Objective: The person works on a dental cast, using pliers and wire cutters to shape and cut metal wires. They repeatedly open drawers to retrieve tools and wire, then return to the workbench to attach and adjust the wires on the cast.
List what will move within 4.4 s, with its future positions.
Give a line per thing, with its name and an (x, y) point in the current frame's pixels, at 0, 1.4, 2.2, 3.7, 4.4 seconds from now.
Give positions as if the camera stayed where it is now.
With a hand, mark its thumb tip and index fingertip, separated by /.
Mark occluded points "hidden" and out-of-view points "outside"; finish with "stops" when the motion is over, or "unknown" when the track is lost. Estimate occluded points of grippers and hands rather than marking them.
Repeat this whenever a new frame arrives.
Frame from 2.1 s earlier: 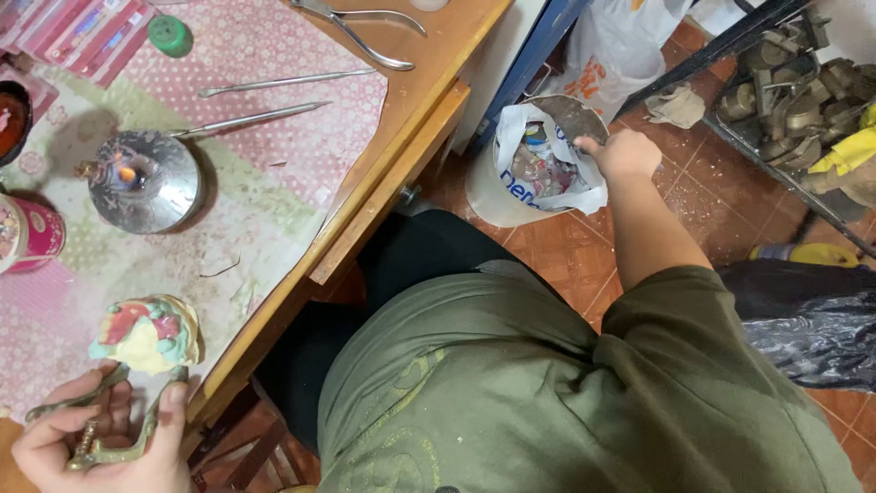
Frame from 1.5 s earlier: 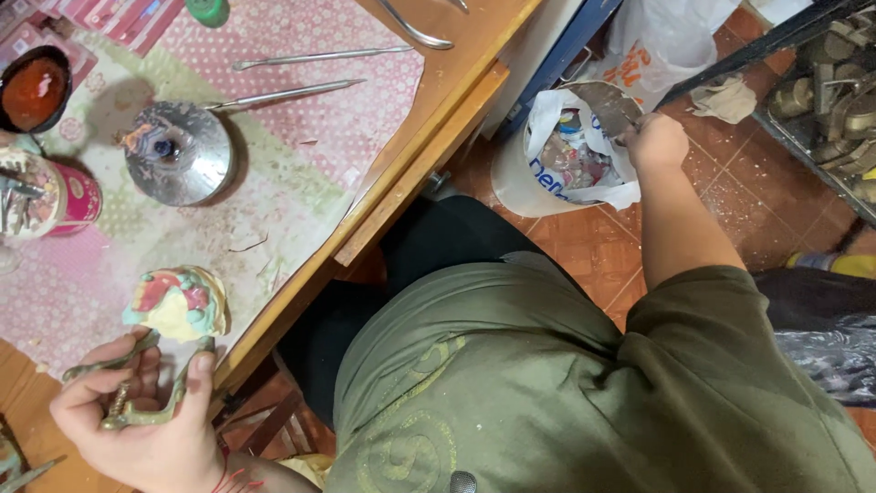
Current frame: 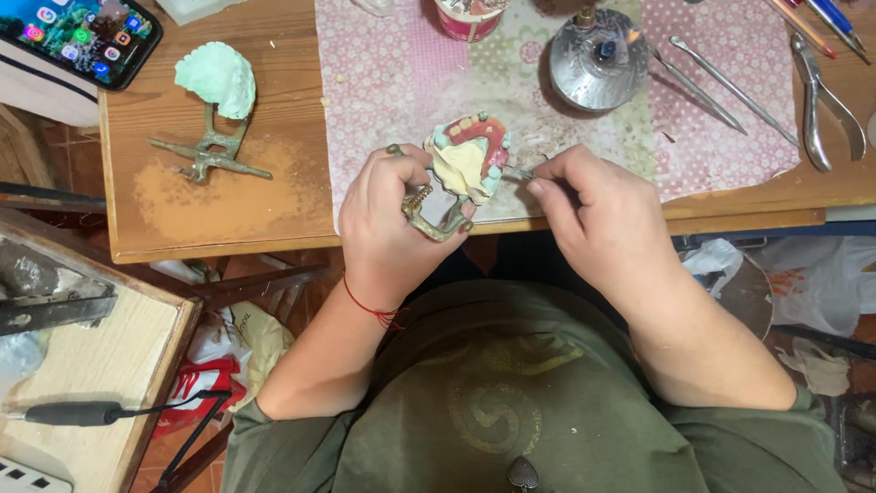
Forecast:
dental cast with pink wax on a brass articulator: (460, 173) (460, 169) (459, 171) (406, 123) (436, 131)
small bent wire clasp: (519, 173) (514, 157) (514, 155) hidden hidden
left hand: (468, 196)/(418, 187) (469, 195)/(424, 190) (472, 197)/(423, 192) (378, 145)/(363, 110) (401, 149)/(343, 93)
right hand: (536, 183)/(548, 185) (529, 166)/(539, 164) (529, 161)/(536, 159) (759, 354)/(747, 335) (791, 279)/(818, 247)

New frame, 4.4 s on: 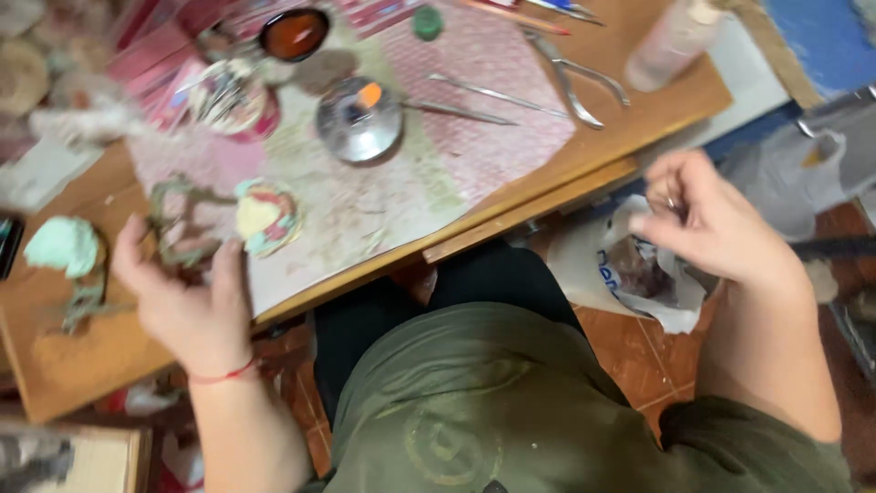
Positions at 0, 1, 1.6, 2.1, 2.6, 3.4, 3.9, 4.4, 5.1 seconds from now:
wooden drawer of wire and small supplies: hidden (249, 343) (259, 354) (247, 468) stops
wooden drawer of hand tools: (531, 212) (510, 239) (534, 371) (480, 433) stops
red and black wire cutters: hidden hidden (558, 262) (545, 221) (593, 259) (320, 358) (326, 360) (324, 370) (336, 419)
coil of steel wire: hidden hidden hidden (296, 383) (296, 383) (265, 478) (286, 449) (291, 445) (245, 490)
left hand: (228, 243)/(138, 223) (295, 355)/(285, 328) (313, 382)/(296, 369) outside/(329, 488) (269, 432)/(256, 429) outside/(197, 479) (212, 486)/(219, 469) (227, 487)/(254, 480) outside/(207, 489)
right hand: (634, 222)/(647, 185) (549, 242)/(548, 216) (616, 327)/(635, 333) (564, 243)/(573, 223) (604, 294)/(601, 282) (348, 408)/(326, 368) (339, 405)/(342, 387) (333, 405)/(339, 392) (381, 418)/(352, 435)

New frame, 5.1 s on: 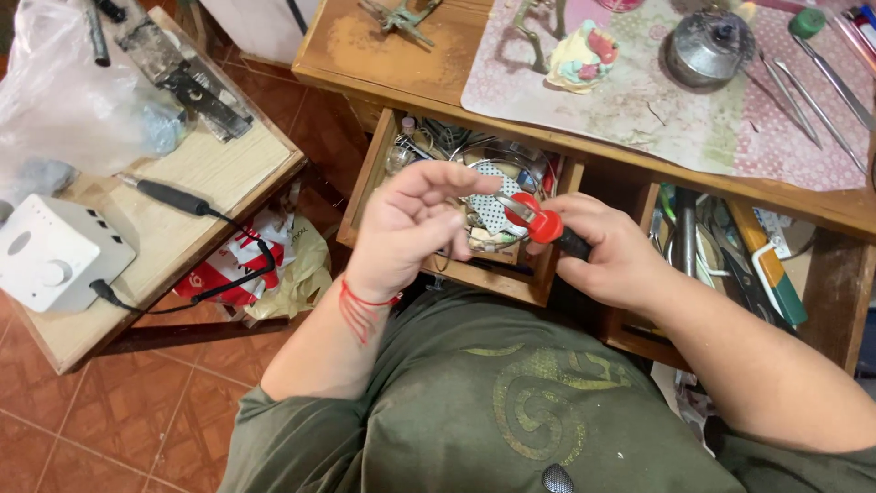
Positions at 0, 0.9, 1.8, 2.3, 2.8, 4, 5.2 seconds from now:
wooden drawer of wire and small supplies: (458, 203) (458, 203) (458, 203) (458, 203) (458, 203) (487, 144) hidden
red and black wire cutters: (543, 225) (534, 227) (538, 237) (523, 251) (750, 223) hidden hidden
steel bending pliers: outside outside outside outside outside outside (643, 69)
coil of steel wire: (490, 199) (476, 195) (475, 192) (508, 189) (491, 174) hidden hidden
short cut length of steel wire: hidden hidden hidden hidden (508, 196) hidden (607, 77)
left hand: (464, 218)/(471, 175) (478, 239)/(509, 201) (497, 234)/(514, 214) (492, 236)/(490, 254) (500, 231)/(485, 239) (481, 211)/(479, 216) (598, 63)/(616, 60)
right hand: (560, 258)/(538, 248) (563, 257)/(535, 251) (567, 256)/(530, 209) (546, 254)/(533, 225) (742, 275)/(745, 220) (852, 172)/(853, 190) (591, 111)/(598, 99)

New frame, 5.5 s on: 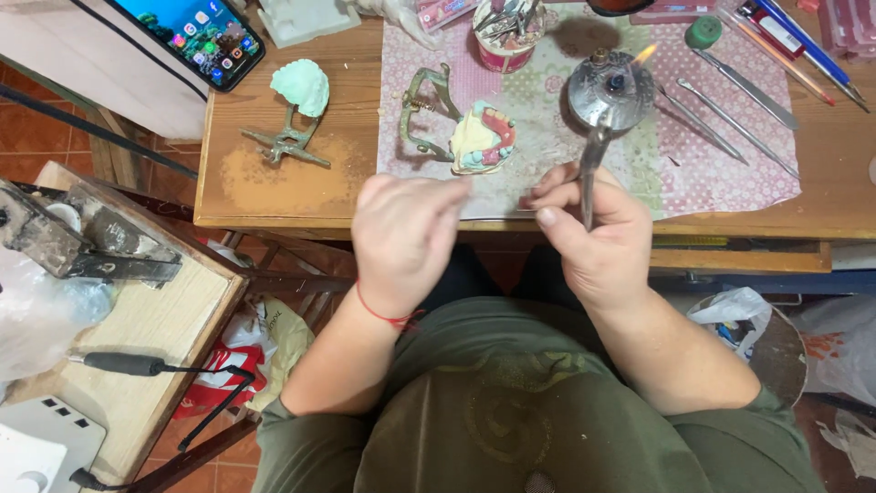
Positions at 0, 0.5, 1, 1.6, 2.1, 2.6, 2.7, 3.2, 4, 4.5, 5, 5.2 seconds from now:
steel bending pliers: (591, 167) (580, 215) (532, 254) (536, 259) (538, 279) (535, 270) (536, 269) (541, 290) (549, 235) (560, 248) (528, 258) (522, 265)
short cut length of steel wire: (504, 212) (529, 240) (505, 241) (510, 248) (517, 274) (521, 277) (522, 277) (524, 293) (506, 267) (515, 279) (495, 251) (493, 248)
left hand: (450, 199)/(473, 185) (530, 245)/(520, 240) (505, 252)/(492, 253) (508, 256)/(498, 255) (516, 281)/(514, 278) (519, 281)/(519, 281) (519, 279)/(520, 279) (517, 294)/(515, 302) (501, 270)/(504, 268) (513, 281)/(513, 284) (488, 257)/(480, 259) (486, 255)/(478, 256)
right hand: (534, 209)/(537, 203) (532, 236)/(535, 229) (531, 259)/(510, 262) (532, 254)/(515, 271) (522, 268)/(520, 292) (528, 255)/(523, 273) (526, 255)/(524, 273) (515, 274)/(526, 309) (518, 276)/(511, 265) (520, 282)/(523, 279) (520, 304)/(492, 279) (523, 310)/(484, 280)

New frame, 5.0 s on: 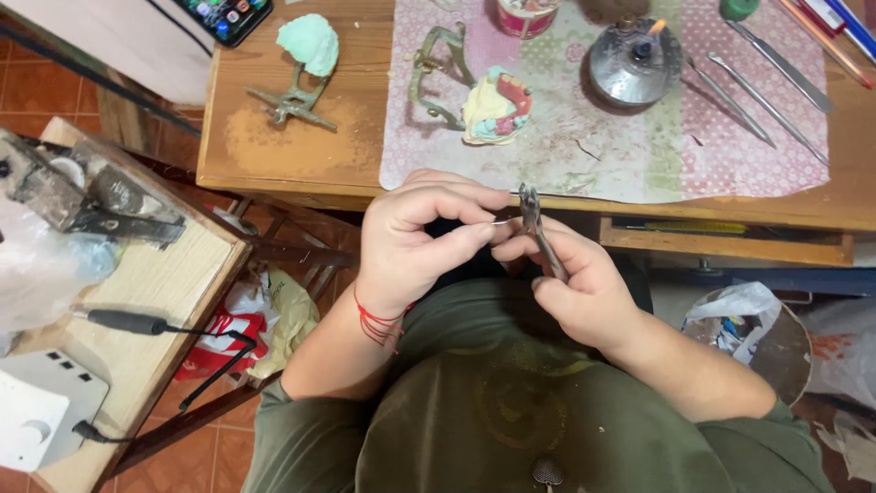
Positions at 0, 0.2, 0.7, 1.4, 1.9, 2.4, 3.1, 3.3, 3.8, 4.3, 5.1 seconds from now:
steel bending pliers: (538, 233) (532, 239) (527, 240) (532, 241) (529, 246) (528, 272) (529, 244) (530, 244) (568, 223) (675, 163) (689, 158)
short cut length of steel wire: (504, 222) (502, 219) (498, 216) (502, 218) (505, 219) (508, 250) (502, 218) (506, 218) (519, 211) (519, 192) hidden
left hand: (497, 226)/(488, 228) (495, 224)/(487, 226) (493, 221)/(486, 224) (496, 226)/(491, 222) (504, 226)/(508, 213) (510, 256)/(509, 246) (503, 216)/(501, 218) (508, 214)/(502, 221) (506, 206)/(514, 207) (507, 191)/(507, 196) (517, 113)/(493, 127)
right hand: (526, 280)/(499, 252) (529, 286)/(491, 252) (531, 277)/(494, 253) (538, 264)/(504, 260) (538, 263)/(509, 273) (520, 292)/(513, 317) (530, 264)/(509, 279) (532, 260)/(510, 275) (553, 244)/(528, 226) (646, 163)/(700, 165) (519, 151)/(533, 146)

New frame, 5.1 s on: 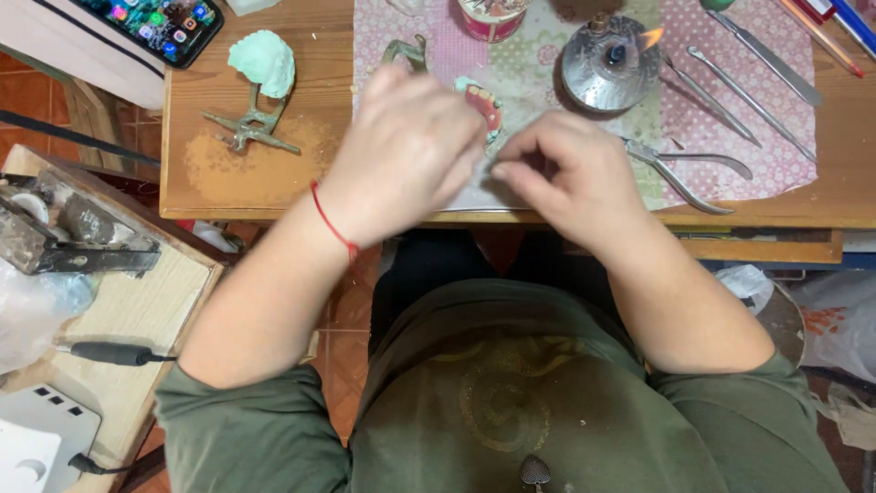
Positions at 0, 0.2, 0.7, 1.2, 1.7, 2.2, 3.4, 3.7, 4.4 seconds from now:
wooden drawer of hand tools: (725, 246) (725, 246) (725, 246) (725, 246) (725, 246) (725, 246) (716, 246) (716, 262) (739, 317)
left hand: (485, 134)/(462, 149) (494, 114)/(459, 123) (489, 114)/(457, 122) (489, 115)/(456, 120) (454, 131)/(450, 130) (476, 118)/(462, 123) (569, 234)/(570, 242) (591, 276)/(585, 289) (684, 364)/(661, 350)
right hand: (493, 169)/(508, 163) (497, 149)/(495, 105) (489, 143)/(494, 105) (494, 138)/(498, 103) (497, 137)/(497, 101) (496, 140)/(499, 104) (714, 250)/(721, 247) (712, 272)/(718, 268) (683, 354)/(678, 353)

